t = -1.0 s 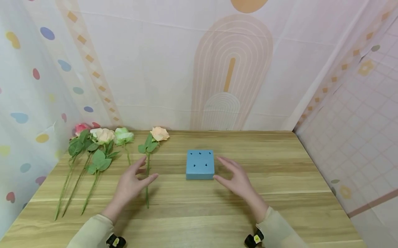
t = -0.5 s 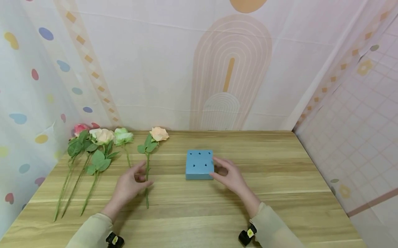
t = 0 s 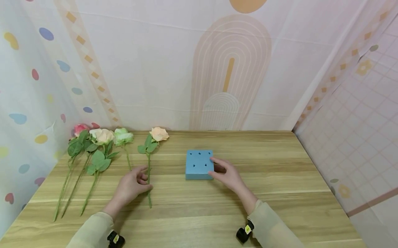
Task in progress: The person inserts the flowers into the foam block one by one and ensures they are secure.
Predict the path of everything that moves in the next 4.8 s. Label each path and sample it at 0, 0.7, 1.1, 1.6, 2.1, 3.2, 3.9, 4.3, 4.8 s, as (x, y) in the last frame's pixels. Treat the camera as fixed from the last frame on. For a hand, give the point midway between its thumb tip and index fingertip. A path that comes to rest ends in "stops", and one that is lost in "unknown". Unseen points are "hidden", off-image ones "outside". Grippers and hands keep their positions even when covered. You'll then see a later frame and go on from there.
peach rose with leafy stem: (149, 153) (149, 153) (151, 153) (153, 152) (157, 141) (184, 120) (202, 110) (208, 112) (214, 115)
left hand: (142, 175) (143, 175) (142, 175) (143, 175) (149, 170) (174, 152) (190, 138) (197, 136) (203, 136)

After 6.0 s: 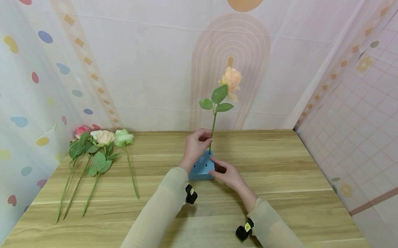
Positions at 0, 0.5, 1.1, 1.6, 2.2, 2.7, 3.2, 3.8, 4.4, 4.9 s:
left hand: (203, 136) (202, 138) (202, 142) (200, 145) (198, 150) (193, 157) (173, 163) (135, 163) (117, 166) (121, 168)

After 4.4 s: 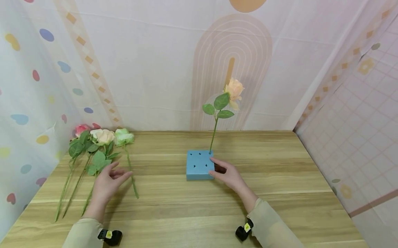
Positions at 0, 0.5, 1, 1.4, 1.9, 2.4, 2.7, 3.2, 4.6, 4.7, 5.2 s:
pale green rose with bare stem: (127, 154) (127, 154) (127, 154) (128, 155) (128, 155) (131, 155) (130, 154) (129, 148) (166, 124) (169, 122) (180, 113)
left hand: (118, 165) (121, 168) (126, 171) (125, 171) (123, 172) (123, 173) (122, 173) (124, 171) (159, 153) (163, 152) (175, 143)

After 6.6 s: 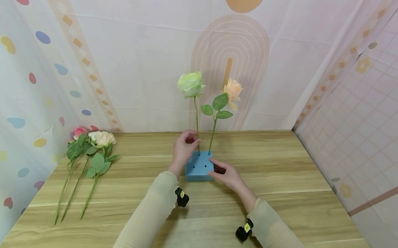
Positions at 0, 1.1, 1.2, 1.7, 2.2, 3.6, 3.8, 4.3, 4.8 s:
pale green rose with bare stem: (197, 112) (202, 120) stops
left hand: (190, 137) (192, 144) (192, 144) (192, 146) (191, 147) (156, 160) (144, 160) (111, 164) (88, 172)

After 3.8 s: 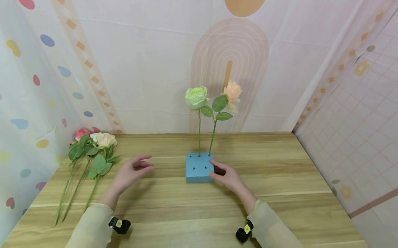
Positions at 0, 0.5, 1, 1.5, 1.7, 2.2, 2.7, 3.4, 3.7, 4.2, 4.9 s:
cream rose with leafy stem: (100, 167) (100, 167) (100, 167) (100, 167) (100, 167) (102, 167) (103, 167) (103, 167) (106, 166) (118, 156) (140, 139)
left hand: (144, 161) (112, 165) (89, 173) (87, 179) (87, 180) (91, 182) (93, 186) (96, 188) (101, 185) (112, 178) (137, 167)

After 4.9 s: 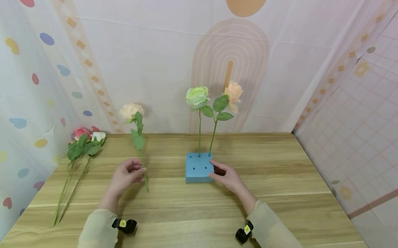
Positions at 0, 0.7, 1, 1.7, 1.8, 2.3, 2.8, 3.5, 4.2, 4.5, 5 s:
cream rose with leafy stem: (140, 139) (163, 126) (169, 119) (184, 115) (185, 116) (187, 120) (190, 122) stops
left hand: (137, 167) (160, 155) (167, 149) (179, 142) (180, 142) (182, 144) (183, 146) (183, 147) (183, 150) (180, 149) (157, 154)

